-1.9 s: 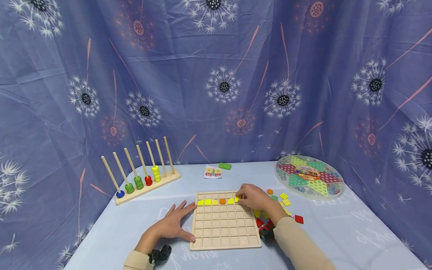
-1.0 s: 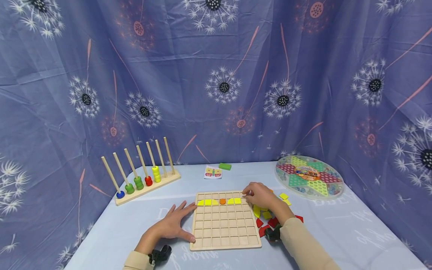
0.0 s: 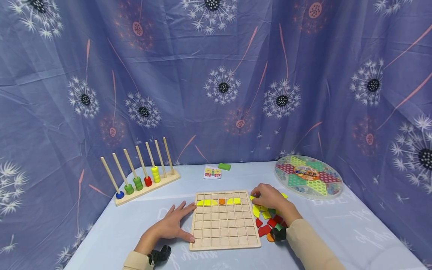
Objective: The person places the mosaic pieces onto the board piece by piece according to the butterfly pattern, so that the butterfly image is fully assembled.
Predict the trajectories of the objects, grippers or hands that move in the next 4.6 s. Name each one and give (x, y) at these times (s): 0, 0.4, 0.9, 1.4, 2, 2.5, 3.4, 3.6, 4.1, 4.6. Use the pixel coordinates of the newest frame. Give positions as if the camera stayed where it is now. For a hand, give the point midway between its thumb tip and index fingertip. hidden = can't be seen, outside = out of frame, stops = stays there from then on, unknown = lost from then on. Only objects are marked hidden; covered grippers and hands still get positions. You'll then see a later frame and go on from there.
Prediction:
right hand: (252, 201) (253, 198) (260, 199) (259, 204) (259, 203) (247, 201) (249, 199) (253, 203) (258, 213) (260, 215)

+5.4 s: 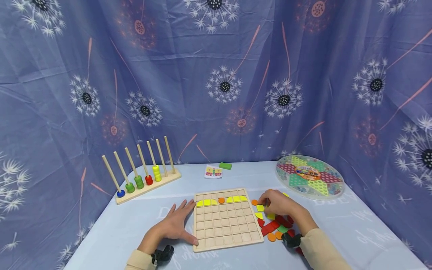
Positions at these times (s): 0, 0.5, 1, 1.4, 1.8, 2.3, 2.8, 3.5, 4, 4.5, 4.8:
wooden grid board: (226, 218) (226, 219) (232, 218) (237, 217) stops
yellow square tile: (260, 208) (260, 207) (248, 200) (229, 201) (211, 205) stops
right hand: (262, 212) (262, 210) (251, 203) (231, 203) (215, 208) (213, 210) (227, 204) (263, 195) (269, 195) stops

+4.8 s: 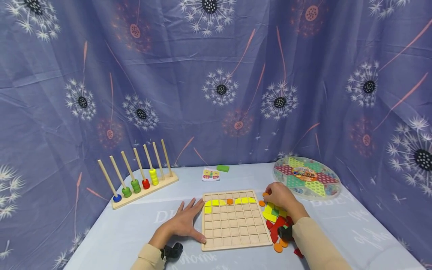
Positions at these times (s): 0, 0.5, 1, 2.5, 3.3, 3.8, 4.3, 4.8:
orange round tile: (265, 194) (249, 194) (229, 201) (215, 209) stops
yellow square tile: hidden hidden hidden hidden hidden (270, 204) (270, 202) (253, 205)
right hand: (266, 199) (248, 198) (228, 206) (233, 203) (267, 205) (272, 206) (270, 206) (254, 207)

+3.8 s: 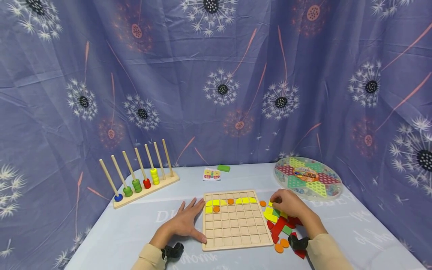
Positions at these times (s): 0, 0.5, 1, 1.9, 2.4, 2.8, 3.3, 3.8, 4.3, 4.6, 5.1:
yellow square tile: (271, 205) (271, 203) (254, 205) (228, 209) (224, 209) stops
green square tile: (276, 212) (276, 212) (276, 212) (276, 212) (276, 212) (276, 212) (276, 212) (276, 212) (275, 210) (275, 209) (266, 205)
right hand: (273, 206) (271, 206) (255, 208) (229, 213) (224, 210) (227, 210) (244, 205) (269, 203) (274, 213) (275, 213) (266, 208)

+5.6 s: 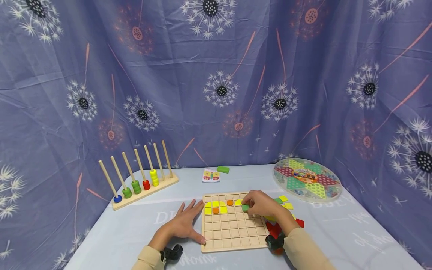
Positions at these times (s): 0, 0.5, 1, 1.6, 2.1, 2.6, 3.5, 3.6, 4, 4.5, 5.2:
green square tile: (246, 208) (233, 209) stops
yellow square tile: (267, 210) (267, 210) (267, 210) (267, 210) (267, 210) (266, 209) (263, 206) (260, 205) (246, 207) (238, 208) (238, 210)
right hand: (245, 211) (234, 212) (231, 212) (248, 202) (267, 199) (268, 209) (263, 209) (260, 208) (247, 209) (239, 211) (238, 212)

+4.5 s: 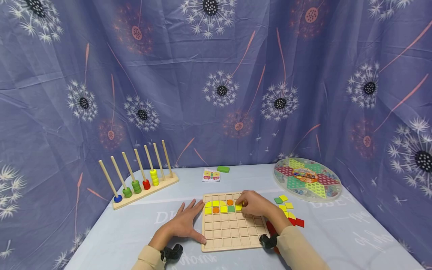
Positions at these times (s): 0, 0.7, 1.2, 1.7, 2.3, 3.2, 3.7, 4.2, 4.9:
orange round tile: hidden hidden hidden (261, 201) (261, 200) (246, 207) stops
right hand: (239, 210) (238, 211) (252, 201) (261, 204) (261, 204) (246, 210) (253, 202) (273, 197) (286, 202)

